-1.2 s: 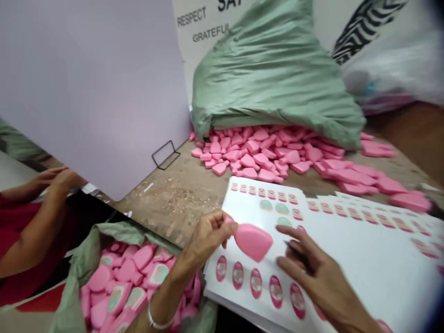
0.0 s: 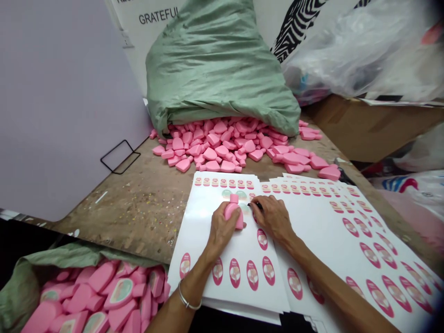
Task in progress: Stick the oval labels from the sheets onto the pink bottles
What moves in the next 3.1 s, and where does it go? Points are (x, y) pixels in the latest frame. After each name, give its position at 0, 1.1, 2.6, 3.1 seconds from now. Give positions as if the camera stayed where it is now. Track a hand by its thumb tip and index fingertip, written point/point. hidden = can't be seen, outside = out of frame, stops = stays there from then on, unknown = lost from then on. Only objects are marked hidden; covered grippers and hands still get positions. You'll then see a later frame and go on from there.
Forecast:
pink bottle: (234, 214) (233, 213) (230, 216) (229, 222)
green oval label: (243, 206) (243, 207) (232, 216) (231, 221)
small black tool: (255, 204) (252, 209) (258, 217) (259, 219)
left hand: (242, 207)/(238, 207) (238, 205)/(237, 206) (225, 204)/(238, 204) (241, 228)/(239, 212)
right hand: (253, 204)/(252, 204) (248, 210)/(252, 210) (241, 214)/(240, 209) (245, 218)/(246, 210)

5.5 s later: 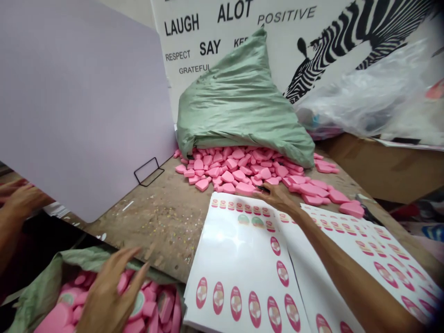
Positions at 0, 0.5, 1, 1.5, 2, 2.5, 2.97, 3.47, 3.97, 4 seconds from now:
pink bottle: (246, 189) (258, 267) (257, 224) (255, 222) (255, 222) (255, 223) (255, 222) (260, 224) (266, 234) (266, 235)
green oval label: (257, 222) (257, 222) (257, 222) (257, 222) (257, 222) (262, 223) (265, 221) (269, 219) (265, 234) (265, 235)
small black tool: (263, 189) (277, 225) (271, 218) (270, 218) (272, 218) (273, 218) (272, 219) (295, 224) (292, 238) (292, 238)
right hand: (254, 195)/(258, 196) (279, 228)/(273, 231) (269, 217)/(268, 219) (269, 218)/(269, 220) (268, 217)/(268, 220) (269, 215)/(269, 220) (263, 218)/(269, 219) (278, 217)/(275, 213) (276, 233)/(272, 228) (276, 233)/(272, 228)

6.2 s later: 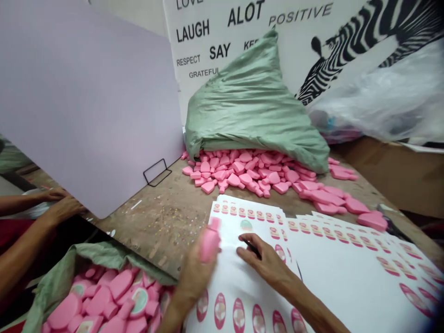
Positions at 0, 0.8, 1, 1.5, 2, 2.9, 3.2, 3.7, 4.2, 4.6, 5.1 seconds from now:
pink bottle: (210, 241) (236, 223) (238, 224) (237, 224) (242, 226) (252, 230) (252, 230) (195, 263) hidden hidden hidden
pink bottle: hidden hidden hidden hidden hidden hidden hidden hidden (266, 212) (229, 267) (231, 269)
green oval label: (246, 225) (246, 225) (246, 225) (248, 224) (255, 222) (254, 232) (255, 232) (199, 263) hidden hidden hidden
white sticker sheet: (245, 270) (245, 270) (245, 270) (245, 270) (245, 270) (245, 270) (245, 270) (245, 270) (245, 270) (246, 266) (301, 280)
small black tool: (253, 248) (258, 220) (261, 221) (258, 222) (277, 225) (277, 235) (285, 224) (282, 194) (286, 209) (305, 278) (385, 300)
left hand: (208, 239)/(204, 221) (243, 216)/(241, 218) (244, 217)/(242, 219) (243, 218)/(242, 218) (238, 215)/(248, 219) (246, 217)/(262, 223) (262, 236)/(262, 228) (220, 267)/(219, 252) unknown
right hand: (239, 245)/(239, 241) (257, 220)/(257, 222) (257, 220)/(257, 223) (253, 221)/(256, 222) (261, 218)/(260, 217) (262, 229)/(258, 222) (265, 226)/(271, 209) (269, 195)/(274, 192) (282, 216)/(280, 213) (295, 273)/(304, 279) unknown

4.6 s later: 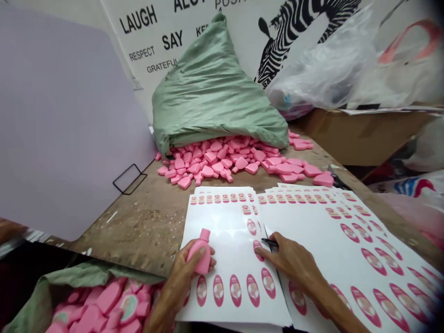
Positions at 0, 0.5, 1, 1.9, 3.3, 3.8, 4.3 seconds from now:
pink bottle: (200, 253) (200, 255) (225, 254) (235, 257) (204, 278) hidden hidden
green oval label: hidden (229, 257) (229, 257) (244, 253) (202, 279) hidden hidden
white sticker sheet: (224, 248) (271, 245) (321, 242) (309, 237) stops
small black tool: (270, 243) (327, 242) (397, 241) (264, 258) (264, 207) (259, 190) (255, 176)
left hand: (208, 247)/(212, 248) (203, 246)/(211, 249) (227, 244)/(234, 246) (237, 246)/(240, 246) (207, 279)/(209, 261) unknown

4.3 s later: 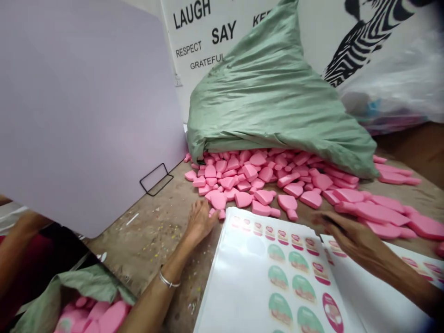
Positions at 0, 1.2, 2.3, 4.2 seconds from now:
pink bottle: (205, 205) outside outside hidden
green oval label: (309, 321) (309, 321) outside hidden
small black tool: (333, 223) (332, 326) outside (224, 211)
left hand: (217, 209)/(214, 205) outside (282, 305)/(304, 315) outside
right hand: (315, 218)/(311, 217) (332, 328)/(328, 325) outside (225, 220)/(224, 214)

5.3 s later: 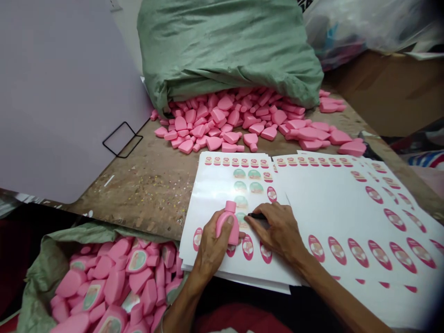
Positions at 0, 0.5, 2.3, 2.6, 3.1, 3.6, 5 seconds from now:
pink bottle: (231, 147) (231, 147) (229, 149) (247, 253) (229, 209) (230, 209) (238, 218)
green oval label: (241, 202) (241, 202) (241, 202) (241, 202) (241, 202) (242, 201) (239, 219)
small black tool: (257, 216) (269, 224) (246, 144) (267, 210) (254, 196) (257, 199) (252, 192)
left hand: (234, 216)/(235, 214) (214, 210)/(238, 215) (142, 253)/(138, 227) (253, 241)/(263, 247) (237, 202)/(236, 202) (237, 203)/(236, 203) (247, 228)/(247, 212)
right hand: (250, 218)/(255, 219) (250, 219)/(250, 216) (238, 153)/(240, 148) (262, 229)/(250, 212) (252, 197)/(254, 199) (250, 199)/(254, 201) (235, 210)/(241, 178)

